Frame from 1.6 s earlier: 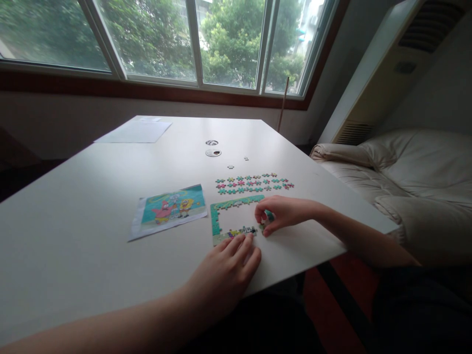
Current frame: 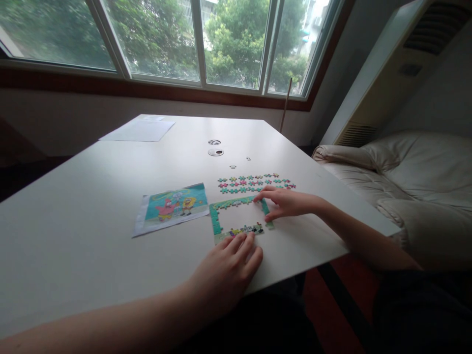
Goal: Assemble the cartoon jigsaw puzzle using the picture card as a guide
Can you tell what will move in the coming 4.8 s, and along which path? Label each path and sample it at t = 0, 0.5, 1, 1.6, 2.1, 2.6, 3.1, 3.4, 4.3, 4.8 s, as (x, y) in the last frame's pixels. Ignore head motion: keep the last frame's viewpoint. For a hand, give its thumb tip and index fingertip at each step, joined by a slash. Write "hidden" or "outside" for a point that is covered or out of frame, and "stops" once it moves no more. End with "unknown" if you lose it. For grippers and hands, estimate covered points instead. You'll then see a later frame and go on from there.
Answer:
pale green edge puzzle piece: (233, 166) (233, 166) (233, 166) (233, 166) (233, 168) (238, 175) (259, 224) (259, 227) stops
right hand: (267, 222)/(255, 204) (266, 224)/(252, 202) (270, 229)/(253, 203) (251, 179)/(251, 176) (232, 171)/(234, 167) (239, 178)/(240, 175) (263, 227)/(262, 225) (264, 227)/(263, 227) (252, 162)/(249, 155) (247, 163)/(248, 159)

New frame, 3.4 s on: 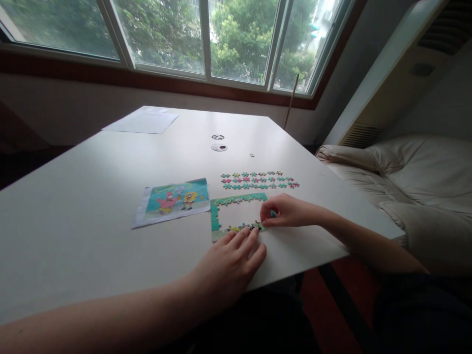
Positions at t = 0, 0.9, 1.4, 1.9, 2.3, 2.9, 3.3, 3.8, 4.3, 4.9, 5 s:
small pale green puzzle piece: (252, 155) (252, 155) (251, 156) (254, 158) (253, 164) (271, 220) (268, 223) (271, 223) (269, 223) (273, 221) (273, 221)
right hand: (266, 225)/(265, 224) (255, 158)/(253, 151) (250, 160)/(251, 156) (253, 161)/(255, 160) (254, 167)/(252, 166) (274, 223)/(271, 218) (270, 227)/(268, 220) (275, 228)/(272, 222) (274, 229)/(273, 224) (277, 220)/(277, 218) (278, 218)/(278, 216)

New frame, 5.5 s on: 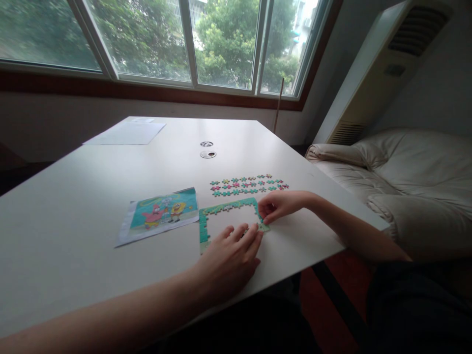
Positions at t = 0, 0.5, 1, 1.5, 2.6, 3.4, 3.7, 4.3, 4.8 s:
left hand: (257, 256)/(262, 237) (260, 256)/(265, 237) (228, 238)/(237, 218) (196, 231)/(193, 213) (195, 235)/(200, 218) (200, 242)/(208, 231) stops
right hand: (266, 226)/(266, 222) (266, 228)/(266, 222) (268, 223)/(259, 211) (268, 231)/(252, 204) (273, 234)/(255, 204) (281, 187)/(281, 185) (286, 187)/(285, 185) (276, 182)/(275, 181) (274, 187)/(274, 187)

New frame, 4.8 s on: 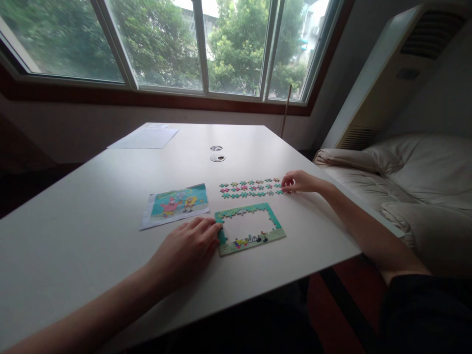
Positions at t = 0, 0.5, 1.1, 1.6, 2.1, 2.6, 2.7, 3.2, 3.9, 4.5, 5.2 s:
teal jigsaw piece: (279, 192) (279, 192) (278, 192) (279, 192) (278, 191) (273, 189) (270, 191) (256, 211) (257, 221) (257, 223) (244, 221)
right hand: (283, 190)/(283, 189) (282, 194)/(283, 192) (282, 195)/(280, 193) (281, 196)/(282, 192) (281, 196)/(282, 194) (275, 193)/(277, 191) (272, 196)/(272, 194) (260, 216)/(253, 209) (261, 211)/(258, 212) (263, 225)/(258, 221) (249, 226)/(243, 221)

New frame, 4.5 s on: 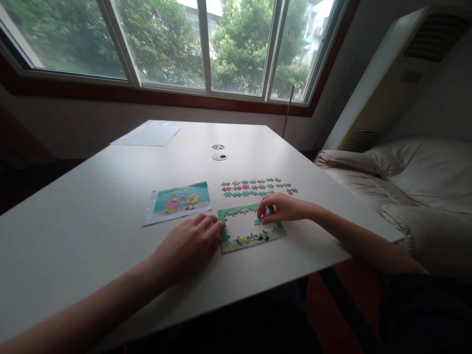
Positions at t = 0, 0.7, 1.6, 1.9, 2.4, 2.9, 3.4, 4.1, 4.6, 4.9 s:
teal jigsaw piece: (258, 221) (246, 219) (234, 237) (230, 221) (229, 220) stops
left hand: (217, 236)/(225, 229) (222, 232)/(226, 230) (233, 229)/(231, 236) (215, 218)/(219, 221) (214, 221)/(219, 223) (216, 222)/(220, 225) (216, 222)/(220, 226) (217, 225)/(222, 226) stops
right hand: (264, 224)/(260, 220) (251, 224)/(244, 220) (240, 241)/(237, 231) (235, 226)/(234, 217) (233, 225)/(231, 216) (231, 223)/(228, 218) (232, 219)/(229, 215) (230, 221)/(227, 217) (232, 222)/(226, 219) (246, 205)/(241, 203)

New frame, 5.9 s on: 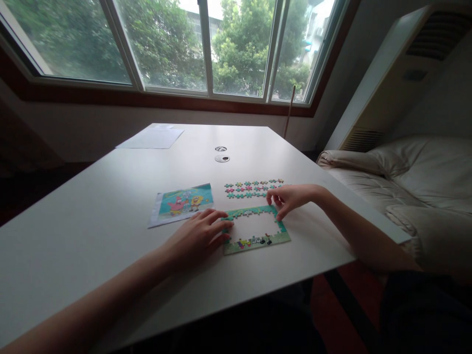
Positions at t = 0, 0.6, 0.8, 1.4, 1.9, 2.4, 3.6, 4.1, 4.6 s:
teal patterned jigsaw piece: (274, 187) (274, 187) (274, 187) (274, 187) (274, 187) (274, 187) (271, 188) (271, 187) (250, 221)
right hand: (280, 220)/(272, 206) (294, 181)/(293, 182) (293, 182)/(292, 182) (292, 185)/(292, 185) (280, 185)/(283, 186) (282, 187)/(280, 186) (271, 190)/(271, 188) (271, 190)/(272, 187) (253, 219)/(253, 216)

